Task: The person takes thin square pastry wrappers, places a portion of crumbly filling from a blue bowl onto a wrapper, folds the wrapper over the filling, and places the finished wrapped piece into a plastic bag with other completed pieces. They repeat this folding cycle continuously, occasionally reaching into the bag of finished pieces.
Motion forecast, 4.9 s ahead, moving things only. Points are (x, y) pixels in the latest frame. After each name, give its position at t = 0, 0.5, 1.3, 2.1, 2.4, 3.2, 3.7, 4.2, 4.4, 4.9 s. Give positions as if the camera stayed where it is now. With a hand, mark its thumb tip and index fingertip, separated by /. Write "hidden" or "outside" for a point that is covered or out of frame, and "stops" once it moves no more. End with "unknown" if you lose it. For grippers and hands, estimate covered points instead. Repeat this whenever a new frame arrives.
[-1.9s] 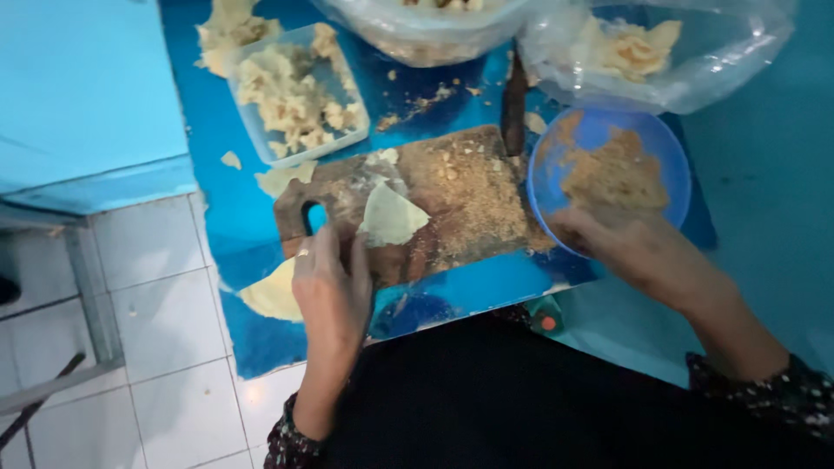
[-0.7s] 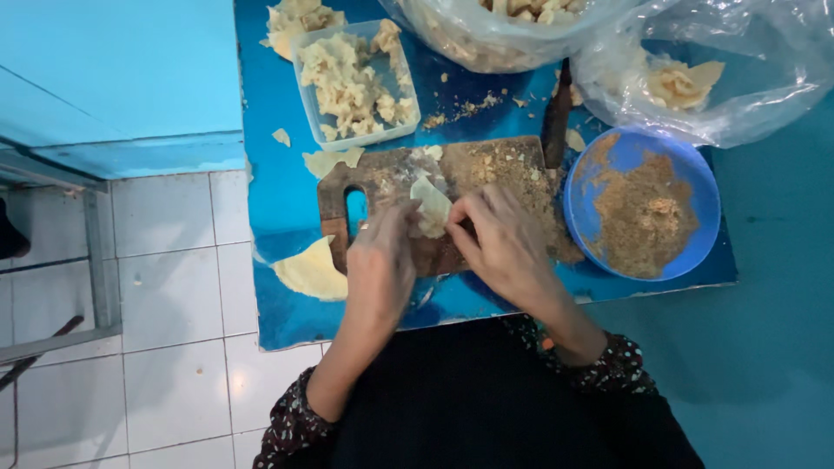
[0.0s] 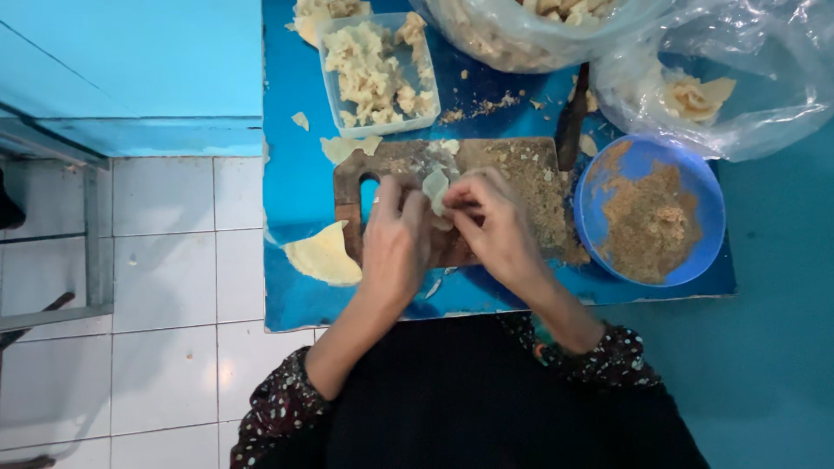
left hand: (424, 215)/(426, 199) (422, 224)/(420, 210) (423, 215)/(421, 205) (429, 196)/(425, 186) (428, 199)/(422, 191) (420, 216)/(421, 202) (413, 193)/(413, 180) (430, 200)/(433, 187) (435, 192)/(432, 185) (424, 196)/(425, 187)
right hand: (452, 213)/(449, 195) (448, 233)/(448, 215) (446, 211)/(454, 202) (445, 209)/(447, 188) (450, 198)/(454, 182) (453, 215)/(456, 202) (451, 194)/(441, 179) (462, 198)/(455, 190) (458, 197)/(457, 190) (453, 199)/(461, 188)

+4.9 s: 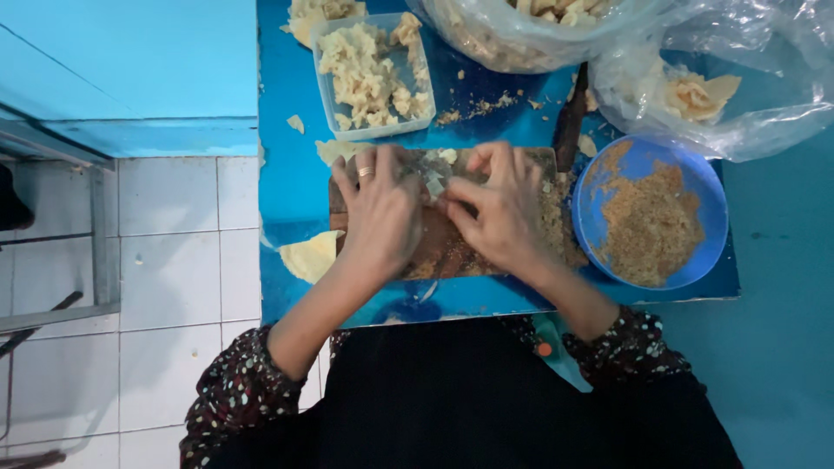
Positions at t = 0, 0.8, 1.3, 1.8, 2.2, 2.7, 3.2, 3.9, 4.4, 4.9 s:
thin pale pastry wrapper: (434, 190) (420, 192) (402, 189) (440, 212) hidden hidden hidden hidden hidden hidden
thin pale pastry wrapper: (310, 258) (310, 258) (310, 258) (305, 269) (315, 274) (345, 276) (472, 240) (452, 229) (393, 263) (352, 270)
thin pale pastry wrapper: hidden hidden hidden hidden hidden hidden hidden hidden (485, 209) (424, 239)
left hand: (413, 204)/(415, 195) (398, 210)/(400, 192) (322, 269)/(319, 252) (281, 294)/(263, 258) (297, 290)/(292, 263) (344, 302)/(322, 255) (408, 293)/(393, 232) (425, 252)/(440, 234) (372, 264)/(381, 253) (331, 289)/(318, 237)
right hand: (442, 207)/(450, 196) (429, 201)/(433, 187) (410, 188)/(416, 173) (463, 219)/(460, 196) (546, 2)/outside (363, 291)/(356, 222) (495, 245)/(499, 197) (469, 248)/(466, 231) (500, 213)/(498, 199) (443, 245)/(441, 231)

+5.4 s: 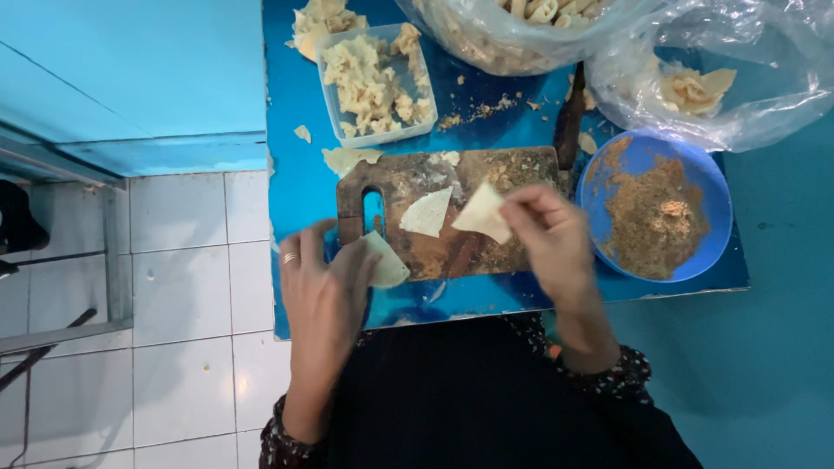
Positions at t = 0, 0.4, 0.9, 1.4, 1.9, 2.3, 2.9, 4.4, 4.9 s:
thin pale pastry wrapper: (382, 262) (368, 263) (368, 263) (368, 263) (368, 263) (368, 263) (412, 231) (461, 277) (440, 325)
thin pale pastry wrapper: (426, 212) (438, 212) (413, 239) (456, 261) (461, 276) (464, 255) (456, 230) (454, 243) (454, 243)
thin pale pastry wrapper: (483, 214) (533, 189) (450, 221) stops
left hand: (372, 255)/(363, 234) (419, 220)/(418, 206) (405, 252)/(380, 228) (451, 263)/(431, 223) (470, 278)/(454, 231) (452, 256)/(446, 228) (386, 236)/(371, 215) (438, 285)/(443, 257) (425, 310)/(431, 282)
right hand: (504, 209)/(502, 204) (548, 195)/(551, 188) (476, 249)/(476, 202) (481, 279)/(478, 237) (482, 281)/(487, 257) (477, 250)/(477, 239) (487, 218)/(490, 204) (496, 191)/(450, 164) (492, 242)/(460, 226)

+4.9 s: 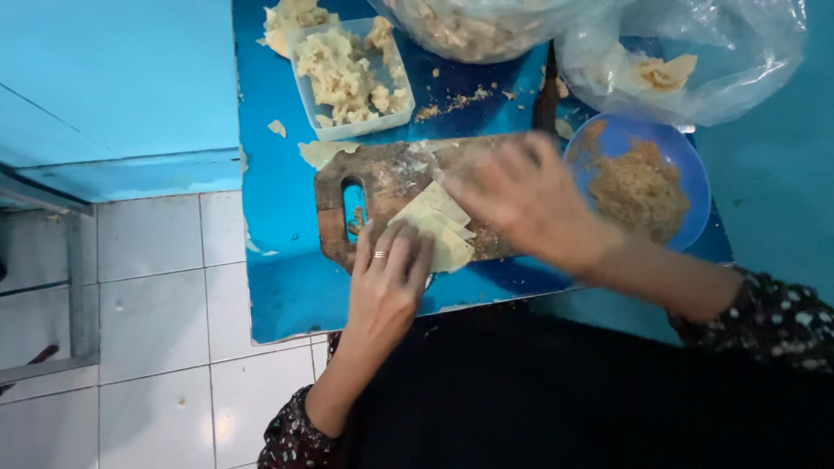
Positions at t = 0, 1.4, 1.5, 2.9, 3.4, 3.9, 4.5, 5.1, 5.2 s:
thin pale pastry wrapper: (443, 246) (484, 226) (492, 221) (471, 237) (474, 240) (468, 244) stops
left hand: (419, 268)/(425, 234) (434, 252)/(452, 227) (436, 254)/(454, 224) (434, 257)/(428, 259) (450, 255)/(445, 249) (447, 274)/(445, 253) (448, 259)/(441, 249) (449, 254)/(447, 243) (448, 247)/(446, 239)
right hand: (490, 185)/(454, 167) (629, 197)/(598, 169) (639, 206)/(600, 170) (512, 245)/(490, 230) (490, 250)/(489, 234) (473, 275)/(472, 246) (468, 256)/(470, 242) stops

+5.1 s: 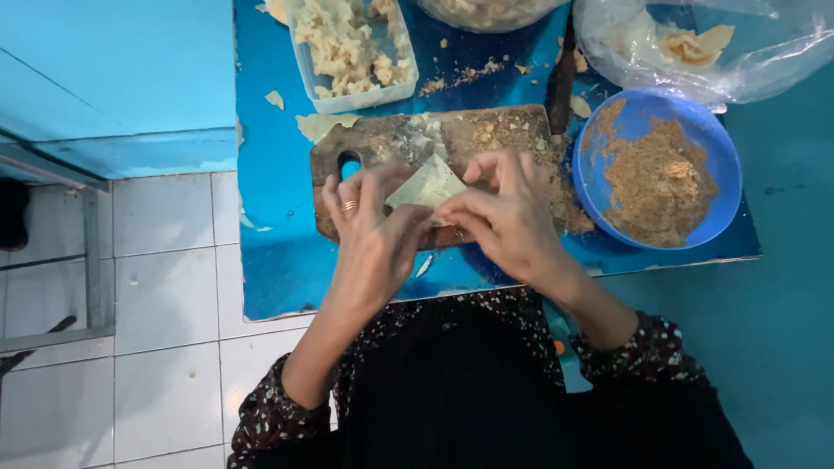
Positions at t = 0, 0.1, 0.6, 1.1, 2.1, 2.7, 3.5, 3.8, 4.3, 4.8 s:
thin pale pastry wrapper: (435, 215) (433, 213) (431, 197) (425, 186) hidden hidden hidden hidden hidden hidden
thin pale pastry wrapper: (430, 193) (430, 193) (430, 193) (430, 193) (430, 193) (430, 193) (430, 193) (430, 193) (446, 193) (450, 189)
left hand: (426, 224)/(423, 212) (425, 216)/(422, 208) (416, 219)/(418, 185) (415, 222)/(411, 189) (422, 218)/(420, 201) (416, 203)/(404, 186) (396, 203)/(372, 191) (400, 199)/(382, 188) (427, 201)/(417, 200) (435, 200)/(434, 188)
right hand: (443, 220)/(445, 209) (444, 220)/(445, 208) (439, 202)/(443, 192) (431, 195)/(437, 169) (723, 23)/outside (660, 210)/(630, 182) (527, 174)/(543, 139) (446, 211)/(427, 185) (485, 204)/(494, 194) (487, 201)/(496, 190)

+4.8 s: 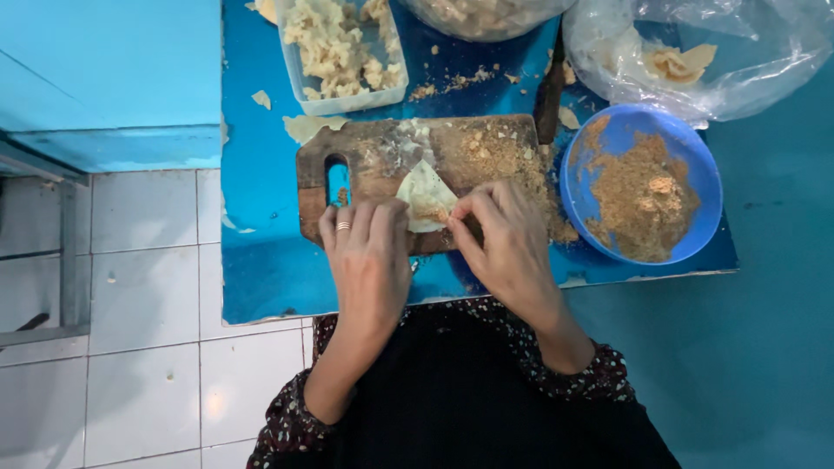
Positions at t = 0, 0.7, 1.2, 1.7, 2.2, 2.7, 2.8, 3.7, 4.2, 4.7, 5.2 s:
thin pale pastry wrapper: (425, 203) (423, 206) (420, 206) (418, 208) (421, 212) (421, 209) (417, 208) (402, 191) (416, 135) hidden hidden
thin pale pastry wrapper: (422, 177) (422, 177) (422, 177) (422, 177) (422, 177) (422, 177) (422, 177) (422, 177) (422, 177) (417, 205) (486, 171)
left hand: (401, 220)/(400, 208) (399, 223)/(393, 216) (403, 224)/(394, 213) (403, 225)/(394, 217) (400, 228)/(394, 212) (402, 223)/(398, 215) (403, 220)/(398, 214) (372, 235)/(348, 223) (376, 217)/(359, 209) (386, 211)/(384, 196) (485, 188)/(480, 173)
right hand: (452, 222)/(461, 212) (452, 221)/(462, 214) (446, 216)/(447, 204) (423, 248)/(422, 218) (426, 218)/(425, 208) (424, 217)/(422, 206) (421, 218)/(419, 203) (395, 190)/(400, 175) (416, 150)/(420, 137) (657, 54)/(672, 11) (634, 253)/(602, 214)

